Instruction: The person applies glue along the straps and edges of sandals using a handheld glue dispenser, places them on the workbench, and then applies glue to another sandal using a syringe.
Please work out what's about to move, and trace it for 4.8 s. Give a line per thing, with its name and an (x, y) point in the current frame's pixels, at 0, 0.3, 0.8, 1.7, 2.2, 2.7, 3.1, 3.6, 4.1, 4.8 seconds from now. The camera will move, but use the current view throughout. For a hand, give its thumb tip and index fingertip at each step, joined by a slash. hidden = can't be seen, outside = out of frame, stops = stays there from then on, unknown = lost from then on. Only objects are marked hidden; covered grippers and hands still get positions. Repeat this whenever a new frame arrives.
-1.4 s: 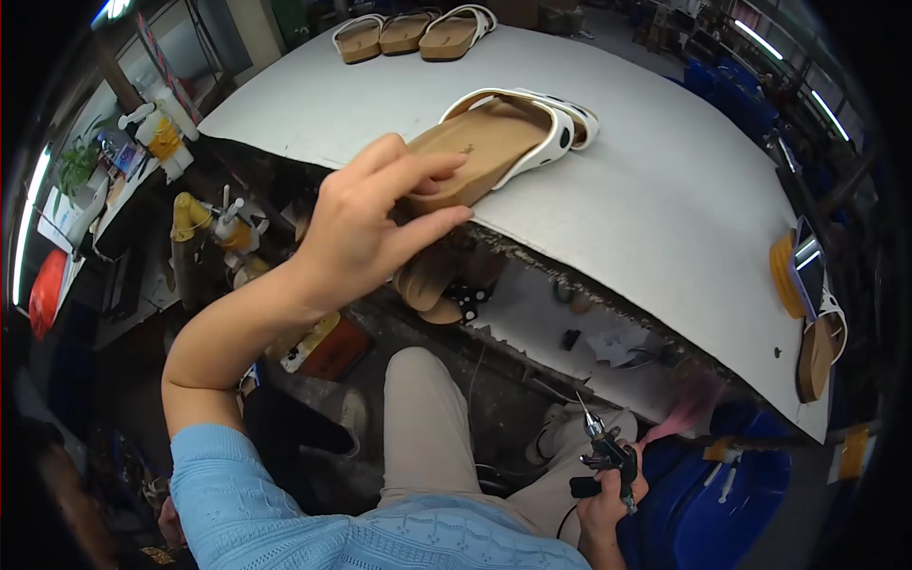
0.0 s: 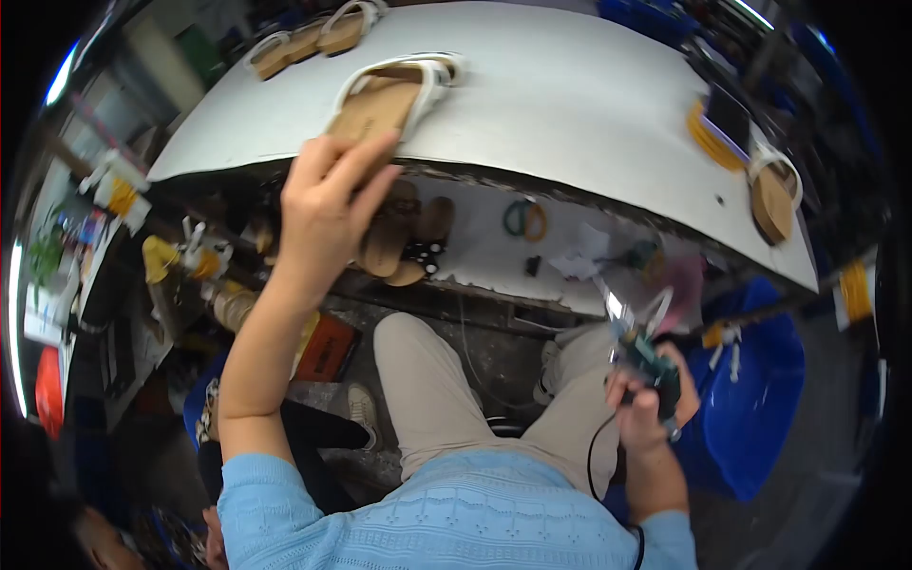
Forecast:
white polka-dot sandal: (388, 104) (400, 99) (390, 106) (375, 123) (354, 172) (361, 254) (358, 260) (357, 263) (361, 261) (363, 232)
green glue spray gun: (644, 363) (617, 72) (609, 108) stops
glue syringe with yellow tip: hidden hidden hidden hidden hidden (542, 408) (520, 401) (524, 401) (533, 405) (559, 400)
left hand: (388, 169)/(388, 133) (390, 166)/(390, 131) (378, 182)/(384, 139) (239, 205)/(254, 206) (372, 235)/(381, 194) (398, 330)/(415, 272) (416, 347)/(422, 278) (424, 346)/(424, 278) (430, 345)/(429, 277) (445, 322)/(426, 257)
right hand: (630, 388)/(628, 375) (601, 124)/(620, 115) (673, 241)/(688, 243) unknown

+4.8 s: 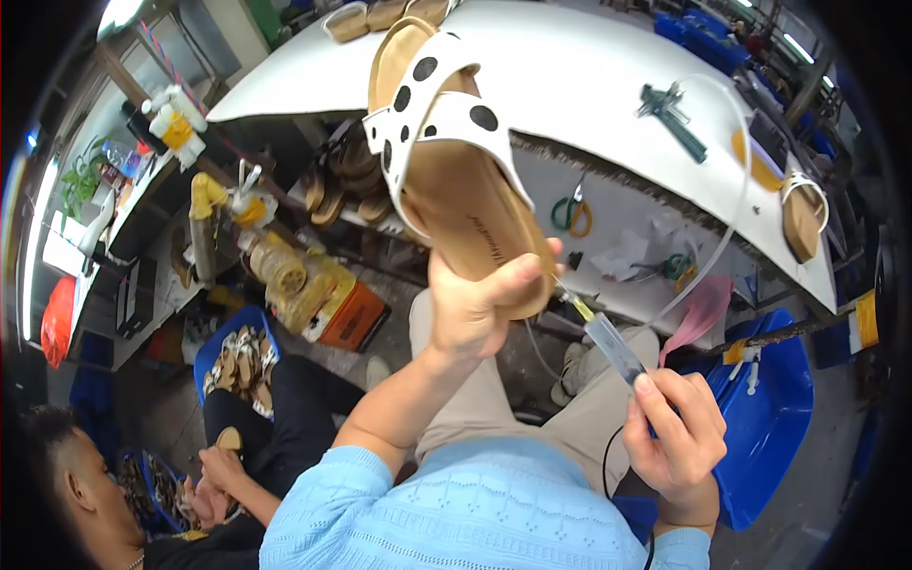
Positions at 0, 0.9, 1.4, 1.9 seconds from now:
white polka-dot sandal: (455, 174) (539, 15) hidden hidden
left hand: (529, 256)/(511, 203) outside (497, 206)/(499, 191) (438, 210)/(422, 213)

